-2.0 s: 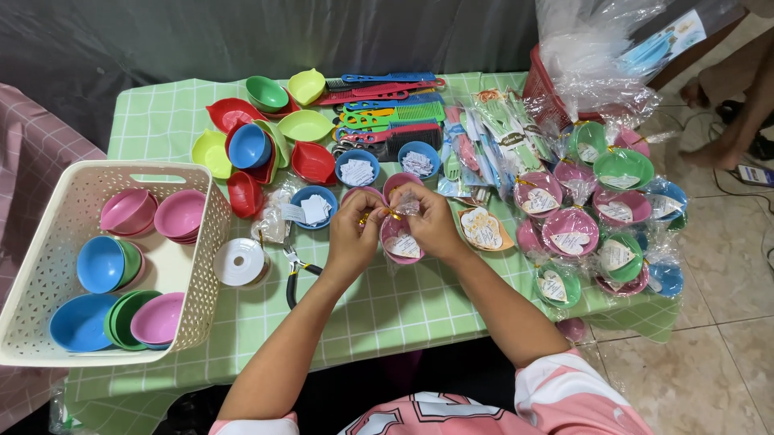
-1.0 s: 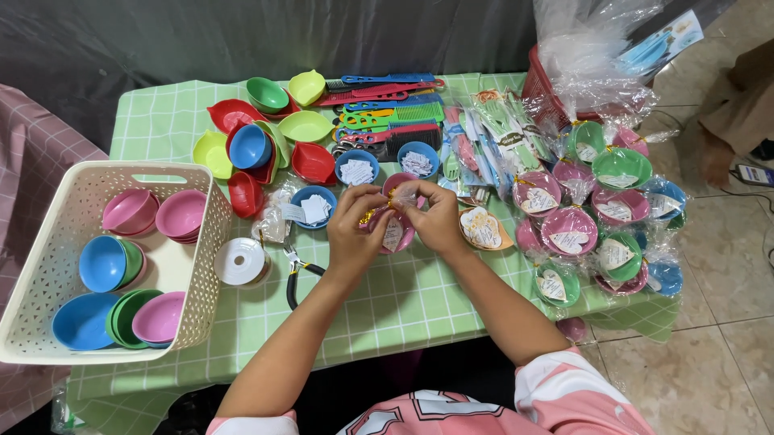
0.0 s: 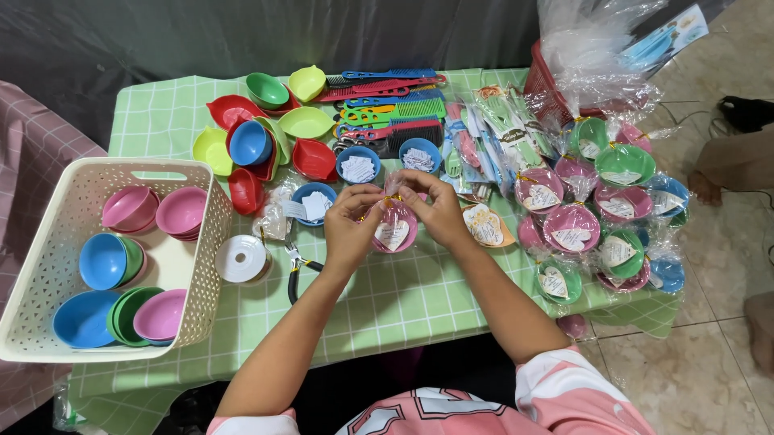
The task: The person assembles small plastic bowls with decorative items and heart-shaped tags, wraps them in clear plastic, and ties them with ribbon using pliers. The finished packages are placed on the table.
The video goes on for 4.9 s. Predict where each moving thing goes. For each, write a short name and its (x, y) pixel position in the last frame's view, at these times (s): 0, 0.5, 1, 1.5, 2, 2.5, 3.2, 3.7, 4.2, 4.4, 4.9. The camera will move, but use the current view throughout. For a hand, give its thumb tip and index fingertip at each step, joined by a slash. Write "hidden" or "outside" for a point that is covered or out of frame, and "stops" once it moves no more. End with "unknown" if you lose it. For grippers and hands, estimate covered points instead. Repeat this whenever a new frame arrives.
wrapped pink bowl with heart tag: (393, 228) (399, 229) (597, 197) (702, 162) (537, 143) (534, 157) stops
clear plastic bag: hidden hidden hidden hidden hidden hidden (572, 97) (389, 213) (396, 198) (392, 221) (401, 244)
left hand: (386, 205)/(384, 195) (392, 205)/(392, 197) (410, 223)/(412, 211) (407, 221)/(409, 211) (407, 224)/(409, 218) (411, 228)/(412, 219) (412, 223)/(412, 208) (377, 196)/(372, 188) (352, 180)/(346, 165) (374, 196)/(364, 175) (377, 198)/(383, 195)
right hand: (401, 187)/(395, 176) (404, 222)/(405, 195) (611, 197)/(626, 173) (719, 155)/(737, 148) (554, 135)/(549, 131) (597, 97)/(646, 59) (594, 94)/(608, 79) (394, 216)/(403, 186) (425, 165)/(426, 171) (410, 179)/(410, 179) (410, 203)/(410, 192)

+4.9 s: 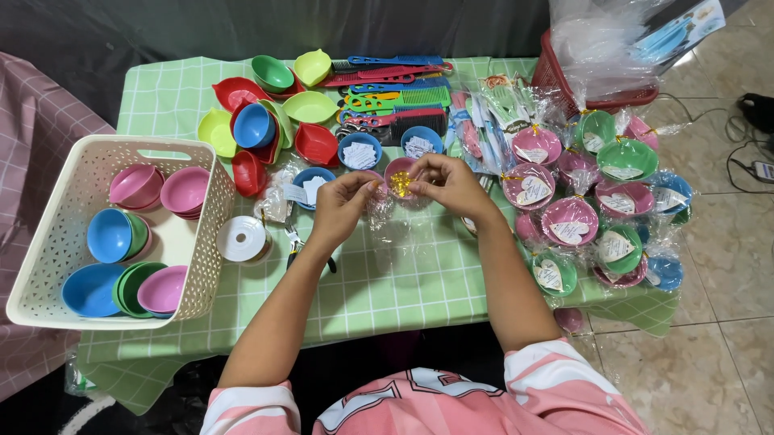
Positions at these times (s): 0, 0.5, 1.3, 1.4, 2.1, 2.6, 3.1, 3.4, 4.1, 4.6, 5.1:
clear plastic bag: (397, 227) (402, 222) (412, 233) (416, 234) (416, 234) (398, 239) (396, 241) (395, 239) (405, 226) (406, 236) (414, 226)
small blue bowl: (109, 234) (109, 234) (109, 234) (109, 234) (109, 234) (109, 234) (108, 219) (117, 224) (277, 177) (382, 157) (385, 175)
left hand: (375, 181)/(381, 178) (376, 188)/(386, 177) (391, 197)/(389, 171) (394, 199)/(390, 168) (388, 197)/(386, 205) (281, 187)/(284, 179) (141, 232)/(126, 243) (157, 236)/(108, 249) (292, 207)/(286, 199) (380, 180)/(384, 171) (387, 197)/(384, 162)
right hand: (407, 187)/(408, 176) (422, 166)/(421, 165) (410, 182)/(409, 174) (407, 184)/(405, 179) (416, 172)/(424, 188) (412, 175)/(408, 182) (405, 182)/(404, 189) (408, 181)/(406, 185) (408, 185)/(407, 189) (403, 194)/(402, 198) (407, 177)/(410, 165)

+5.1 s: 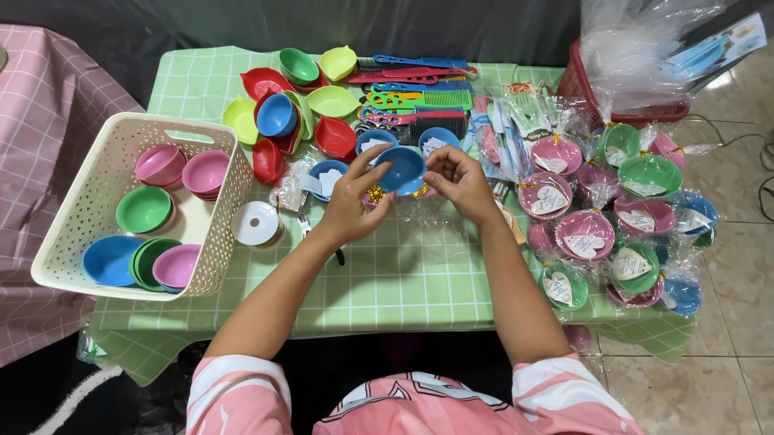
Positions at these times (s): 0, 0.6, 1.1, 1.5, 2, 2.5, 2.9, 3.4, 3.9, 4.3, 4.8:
clear plastic bag: (423, 224) (417, 227) (416, 224) (415, 220) (424, 220) (430, 221) (418, 211) (417, 222) (431, 214) (438, 220) (397, 217)
left hand: (398, 193)/(399, 157) (398, 187)/(394, 161) (391, 182)/(386, 154) (392, 183)/(382, 139) (398, 191)/(397, 143) (395, 193)/(393, 148) (389, 183)/(379, 151) (393, 185)/(391, 160) (398, 189)/(389, 178) (404, 196)/(387, 169) (374, 169)/(389, 169)
right hand: (420, 175)/(424, 163) (422, 174)/(419, 163) (417, 178)/(410, 152) (420, 178)/(411, 152) (418, 173)/(413, 143) (427, 168)/(417, 140) (427, 166)/(418, 141) (422, 166)/(414, 151) (433, 153)/(424, 137) (415, 171)/(416, 147) (423, 164)/(414, 153)

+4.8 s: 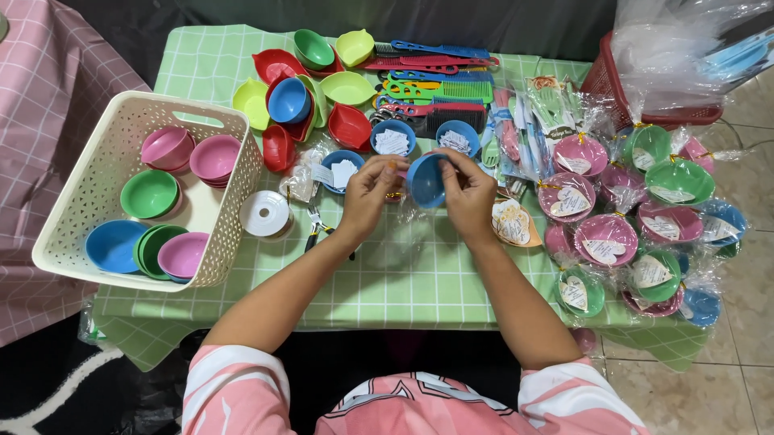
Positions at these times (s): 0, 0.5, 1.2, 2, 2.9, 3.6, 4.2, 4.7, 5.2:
small blue bowl: (427, 180) (423, 169) (424, 184) (424, 185) (423, 184) (417, 178) (414, 174) (411, 173) (409, 164)
heart-shaped paper tag: hidden hidden hidden (502, 213) (496, 200) (428, 145) (417, 160) (407, 170) (407, 163)
left hand: (393, 164)/(408, 164) (414, 182)/(410, 155) (407, 173)/(414, 155) (405, 169)/(416, 154) (403, 170)/(415, 153) (396, 166)/(408, 146) (397, 164)/(408, 142) (396, 164)/(404, 142) (389, 158)/(399, 138)
right hand: (444, 160)/(436, 148) (438, 164)/(430, 142) (441, 161)/(427, 156) (507, 230)/(501, 212) (506, 210)/(502, 203) (426, 136)/(426, 125) (425, 150)/(405, 134) (411, 151)/(402, 138) (428, 131)/(420, 123)

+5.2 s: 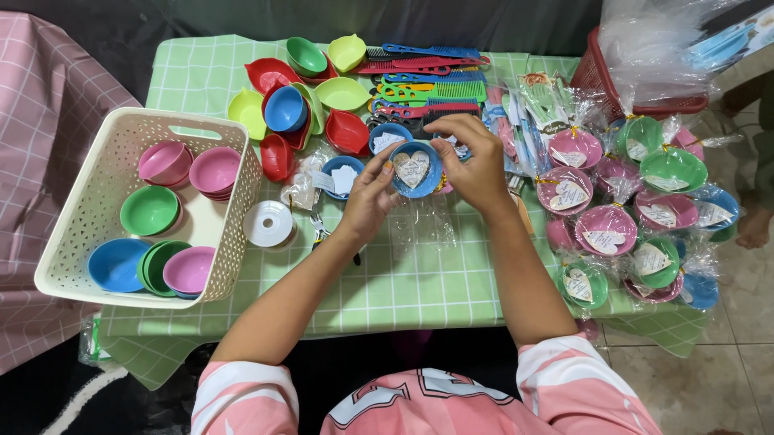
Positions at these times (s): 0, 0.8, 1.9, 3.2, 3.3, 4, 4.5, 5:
clear plastic bag: (421, 210) (423, 217) (390, 234) (418, 157) stops
small blue bowl: (414, 169) (412, 182) (395, 209) (401, 172) (400, 172) (399, 172) (396, 172) (395, 177)
heart-shaped paper tag: (411, 168) (410, 178) (398, 206) (407, 169) (405, 168) (400, 167) stops
left hand: (392, 164)/(401, 143) (389, 163)/(395, 158) (389, 162)/(383, 164) (429, 206)/(386, 138) (426, 200)/(383, 137) (415, 194)/(390, 140) stops
right hand: (432, 136)/(424, 128) (423, 151)/(423, 153) (407, 179)/(404, 170) (425, 144)/(439, 147) (425, 144)/(441, 147) (425, 147)/(448, 155) (424, 148)/(447, 158) (423, 148)/(442, 155)

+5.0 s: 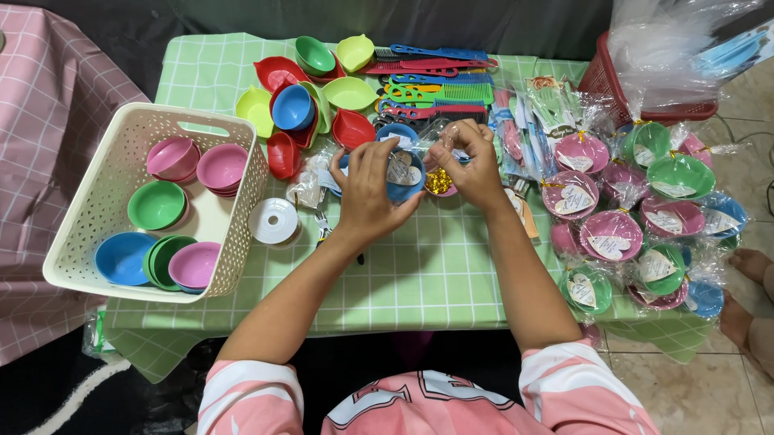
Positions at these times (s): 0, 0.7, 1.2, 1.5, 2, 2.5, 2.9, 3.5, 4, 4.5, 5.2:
clear plastic bag: (422, 160) (435, 171) (420, 146) (415, 152) (415, 165) (455, 217) (467, 226) stops
small blue bowl: (402, 175) (412, 188) (401, 173) (403, 175) (408, 185) (453, 234) (469, 245) stops
heart-shaped paper tag: (403, 169) (417, 185) (404, 168) (407, 171) (409, 182) (453, 230) (465, 243) stops
left hand: (421, 192)/(397, 139) (428, 210)/(417, 151) (424, 191)/(396, 142) (431, 196)/(396, 142) (399, 164)/(401, 152) (400, 171)/(398, 150) (395, 166)/(397, 154) (414, 187)/(419, 183) (288, 235)/(311, 197) (281, 247)/(286, 207) (292, 240)/(279, 226)
right hand: (431, 147)/(449, 155) (460, 146)/(460, 139) (469, 148)/(452, 111) (417, 174)/(409, 147) (421, 173)/(412, 153) (466, 212)/(461, 182) (481, 220)/(486, 187) (476, 230)/(502, 181) (390, 273)/(381, 257) (326, 283)/(322, 262) (325, 202)/(324, 208)

